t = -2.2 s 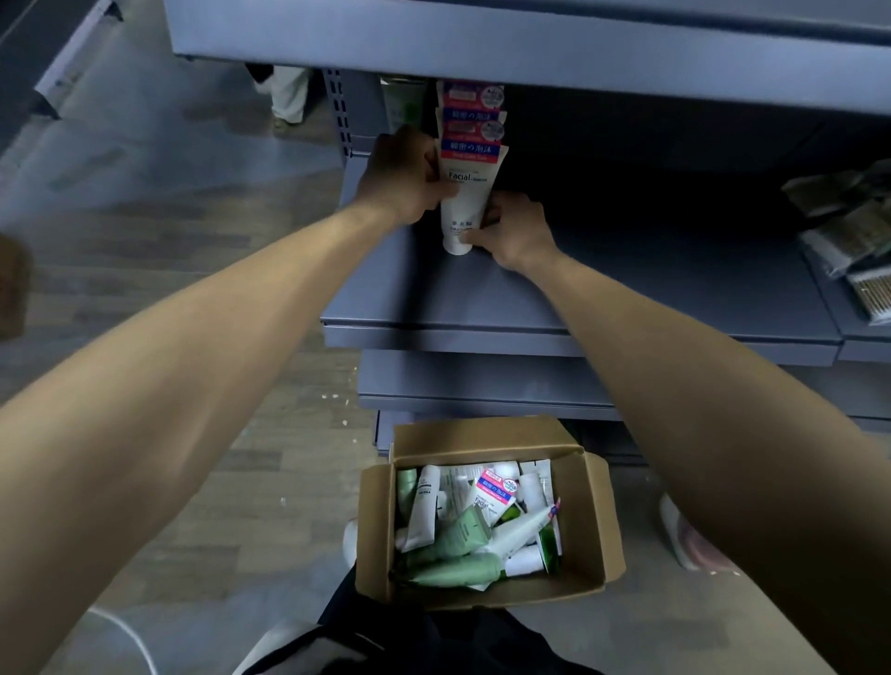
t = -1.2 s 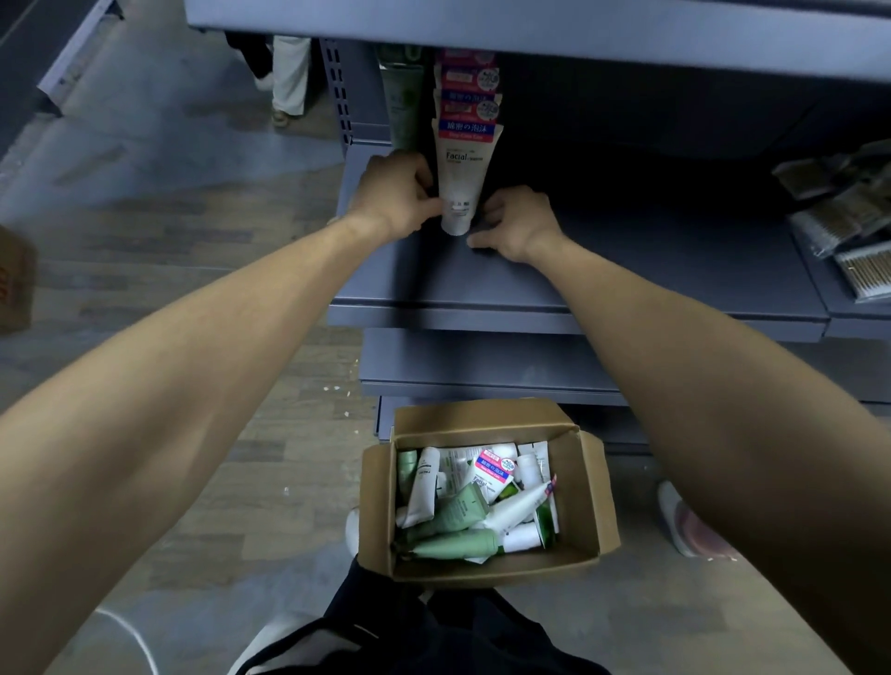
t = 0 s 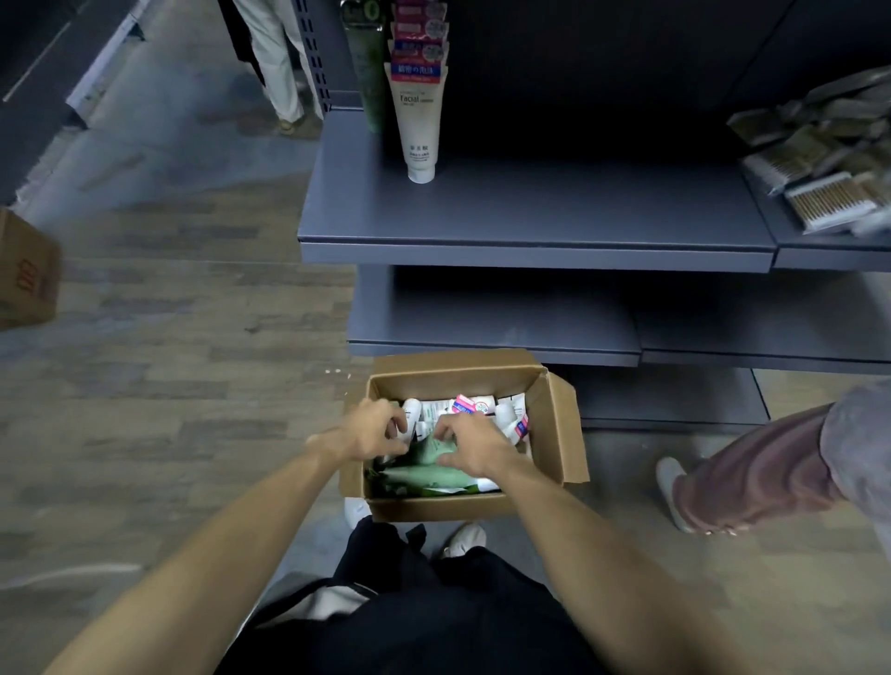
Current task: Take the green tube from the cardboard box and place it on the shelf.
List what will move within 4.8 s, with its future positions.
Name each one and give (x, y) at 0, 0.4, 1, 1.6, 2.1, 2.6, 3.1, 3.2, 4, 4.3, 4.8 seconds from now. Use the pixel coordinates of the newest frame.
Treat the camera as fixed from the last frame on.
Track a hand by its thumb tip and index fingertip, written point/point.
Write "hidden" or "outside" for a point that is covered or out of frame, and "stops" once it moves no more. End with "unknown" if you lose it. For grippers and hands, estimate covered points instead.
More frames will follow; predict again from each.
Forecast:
light green tube with dark top label: (429, 477) (412, 476) (419, 429) (424, 318) (402, 209) (364, 180) (368, 119) (373, 115) (374, 87) (375, 86) (369, 82)
left hand: (405, 451)/(401, 436) (384, 473)/(386, 459) (409, 413)/(405, 401) (418, 321)/(409, 313) (391, 196)/(383, 188) (351, 165)/(340, 163) (351, 101)/(337, 112) (352, 91)/(336, 107) (355, 65)/(350, 83) (358, 68)/(353, 82) (348, 69)/(348, 84)
right hand: (437, 460)/(438, 440) (437, 482)/(428, 462) (426, 456)/(434, 443) (425, 353)/(436, 334) (405, 252)/(421, 232) (363, 218)/(377, 209) (367, 158)/(378, 160) (369, 148)/(381, 153) (381, 135)/(393, 134) (381, 132)/(392, 131) (371, 120)/(383, 132)

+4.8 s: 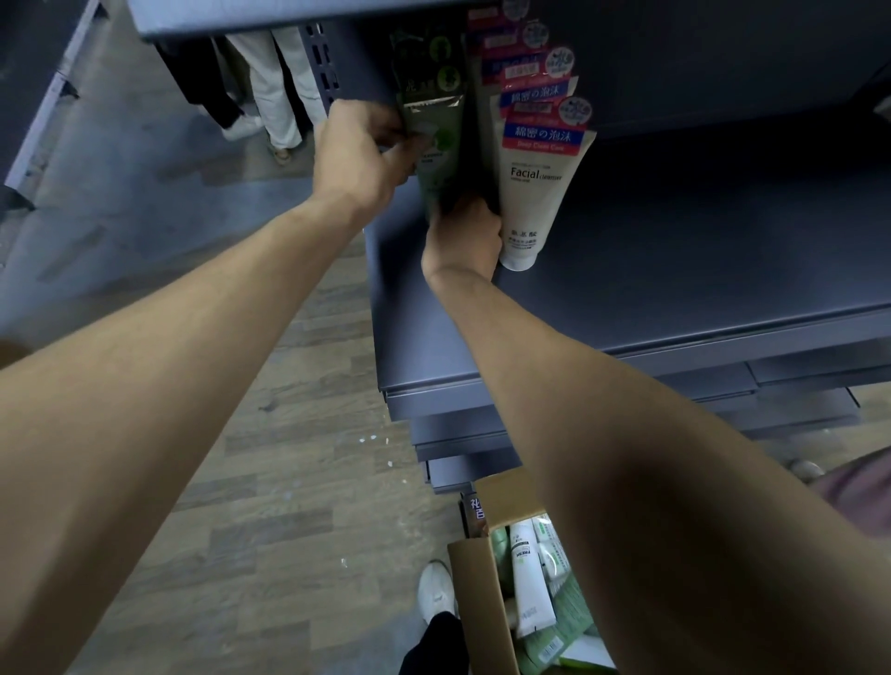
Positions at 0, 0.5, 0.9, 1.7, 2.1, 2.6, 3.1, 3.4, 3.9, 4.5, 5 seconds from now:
white facial cleanser tube with pink and blue label: (535, 185) (535, 185) (536, 185) (534, 204) stops
light green tube with dark top label: (557, 626) (557, 626) (557, 626) (557, 626) (557, 626) (589, 586) (564, 609) (606, 567) (594, 424) (492, 274) (460, 216)
left hand: (418, 140)/(413, 157) (488, 233)/(464, 222) (536, 224)/(500, 223) (559, 279)/(524, 256) (604, 554)/(585, 532) (626, 621)/(582, 593) (581, 592)/(575, 588) (606, 562)/(606, 568) (615, 454)/(609, 421) (507, 293)/(485, 276) (460, 224)/(444, 220)
right hand: (448, 200)/(459, 209) (508, 272)/(521, 273) (536, 229)/(554, 228) (617, 326)/(624, 301) (672, 599)/(667, 570) (661, 632)/(657, 603) (663, 640)/(655, 612) (633, 612)/(640, 578) (609, 503)/(611, 473) (502, 345)/(521, 323) (470, 269)/(483, 271)

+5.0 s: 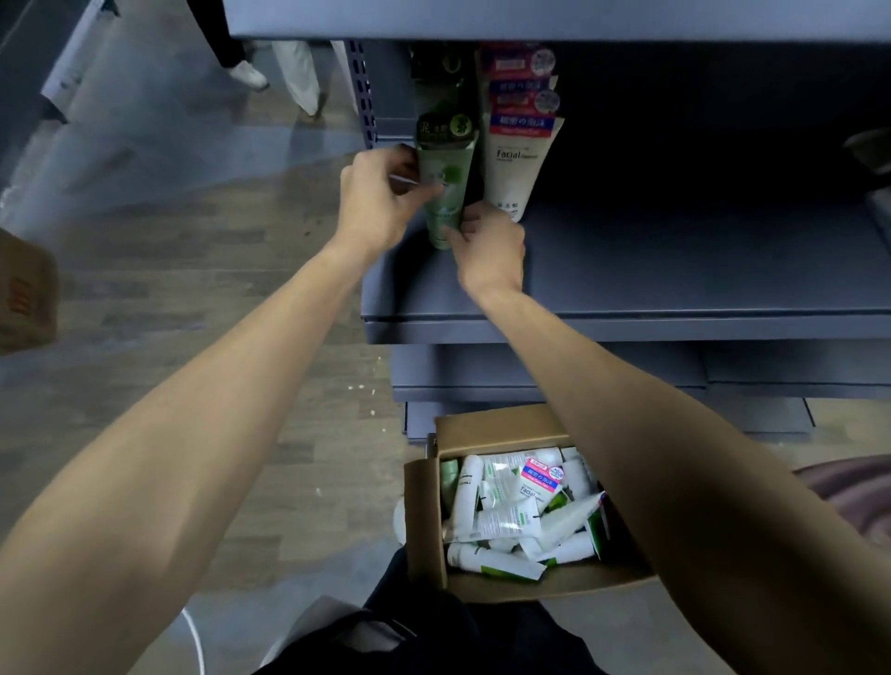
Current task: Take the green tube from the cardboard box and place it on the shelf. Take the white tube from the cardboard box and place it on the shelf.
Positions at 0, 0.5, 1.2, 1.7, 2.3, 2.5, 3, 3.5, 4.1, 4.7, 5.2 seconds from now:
light green tube with dark top label: (445, 181) (441, 153) (441, 145) (433, 148) stops
white facial cleanser tube with pink and blue label: (564, 523) (564, 523) (564, 523) (564, 523) (564, 523) (564, 523) (564, 523) (583, 507) (594, 429) (552, 295) (522, 264)
left hand: (440, 186)/(429, 181) (433, 157)/(424, 150) (429, 165)/(412, 148) (431, 198)/(418, 179) (544, 438)/(536, 428) (548, 477)/(539, 465) (598, 517)/(588, 507) (603, 502)/(592, 505) (616, 429)/(608, 418) (562, 318)/(547, 292) (525, 269)/(513, 248)
right hand: (447, 227)/(458, 230) (456, 200)/(458, 199) (439, 198)/(449, 209) (480, 234)/(492, 227) (553, 475)/(563, 461) (570, 509)/(578, 493) (607, 554)/(611, 547) (618, 555)/(618, 547) (583, 482)/(595, 455) (539, 354)/(564, 334) (516, 324)/(537, 307)

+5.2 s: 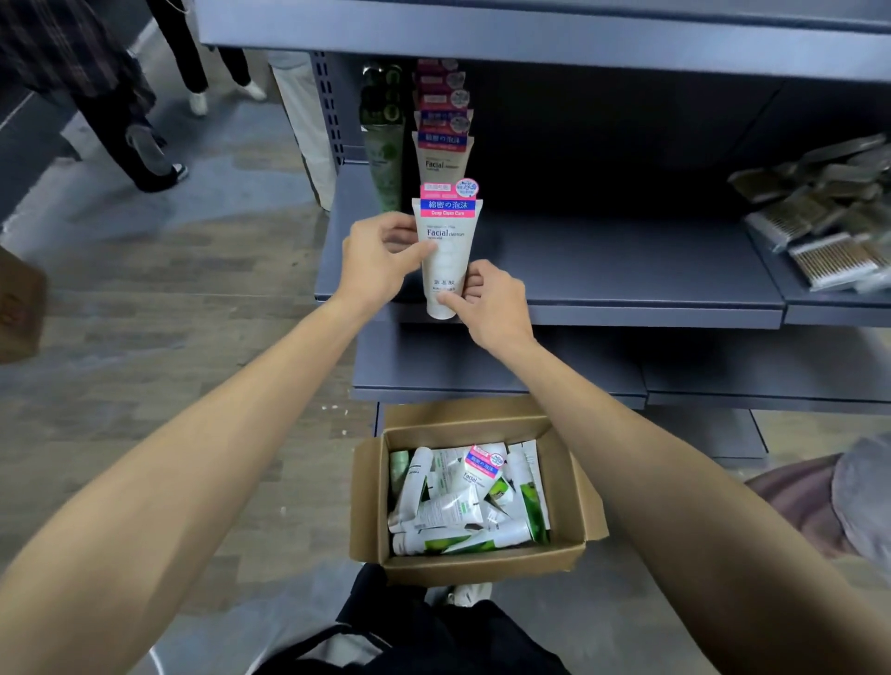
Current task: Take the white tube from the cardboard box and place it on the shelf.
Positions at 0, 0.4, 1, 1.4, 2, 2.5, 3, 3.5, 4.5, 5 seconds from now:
white facial cleanser tube with pink and blue label: (445, 250) (449, 231) (444, 209) (444, 208) (438, 215) stops
white facial cleanser tube with pink and blue label: (479, 470) (479, 470) (479, 470) (479, 470) (479, 470) (479, 470) (479, 470) (482, 470) (499, 445) (491, 349)
left hand: (437, 244)/(428, 229) (439, 230)/(431, 214) (432, 204)/(424, 192) (432, 202)/(425, 191) (438, 262)/(429, 244) (510, 342)/(507, 333) (497, 452)/(494, 446) (468, 476)/(471, 456) (494, 434)/(489, 426) (487, 335)/(480, 324)
right hand: (440, 298)/(459, 286) (442, 275)/(462, 261) (436, 248)/(454, 235) (435, 247)/(453, 233) (475, 280)/(495, 258) (508, 401)/(521, 386) (508, 484)/(518, 472) (497, 505)/(508, 492) (493, 487)/(510, 467) (477, 388)/(494, 365)

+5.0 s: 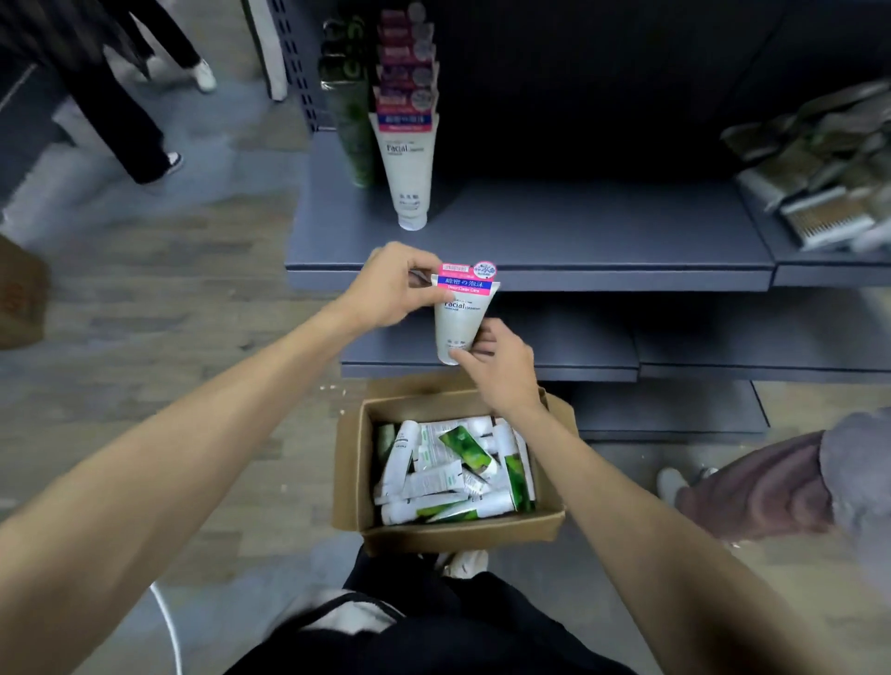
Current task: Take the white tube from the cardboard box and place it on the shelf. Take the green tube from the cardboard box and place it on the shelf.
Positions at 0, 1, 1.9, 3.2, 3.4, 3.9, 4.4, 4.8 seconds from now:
white facial cleanser tube with pink and blue label: (461, 313) (409, 193) (409, 195) (405, 187) stops
dark green and white tube with white cap: (469, 451) (469, 451) (469, 451) (469, 451) (469, 451) (469, 448) (477, 433) (450, 388)
left hand: (455, 297)/(448, 287) (393, 177)/(391, 164) (387, 189)/(377, 166) (472, 432)/(458, 415) (461, 441)/(450, 427) (448, 455)/(448, 444) (463, 426)/(455, 423) (433, 382)/(426, 368)
right hand: (450, 354)/(468, 331) (409, 239)/(426, 221) (407, 241)/(440, 215) (495, 449)/(513, 433) (494, 459)/(513, 445) (488, 492)/(503, 472) (488, 475)/(500, 458) (442, 418)/(458, 408)

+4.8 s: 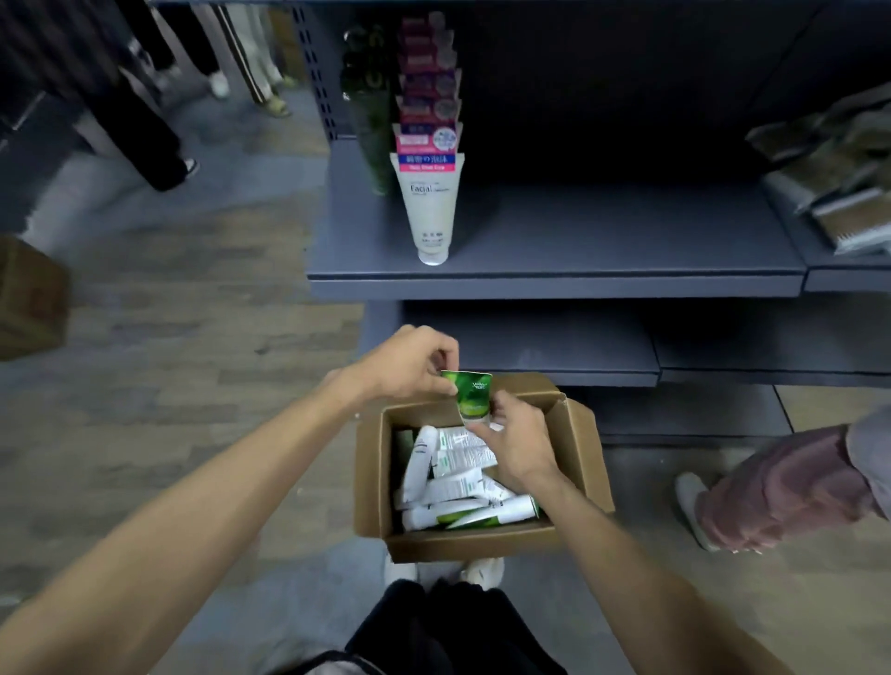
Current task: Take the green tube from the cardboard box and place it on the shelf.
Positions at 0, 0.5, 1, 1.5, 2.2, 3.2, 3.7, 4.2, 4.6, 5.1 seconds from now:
dark green and white tube with white cap: (472, 397) (380, 333) (382, 290) (526, 242) (523, 156) (500, 72) (494, 60) (494, 61) (511, 60) (500, 81)
left hand: (455, 392)/(448, 378) (367, 335)/(360, 321) (370, 291)/(370, 268) (525, 240)/(520, 219) (517, 180)/(513, 175) (483, 80)/(467, 57) (476, 77)/(461, 49) (490, 95)/(469, 52) (508, 110)/(511, 69) (511, 221)/(517, 185)
right hand: (463, 427)/(479, 416) (371, 375)/(383, 347) (380, 335)/(401, 312) (513, 282)/(531, 271) (519, 200)/(526, 194) (504, 123)/(503, 124) (501, 108)/(497, 107) (501, 117)/(502, 116) (524, 155)/(538, 145) (543, 242)/(569, 219)

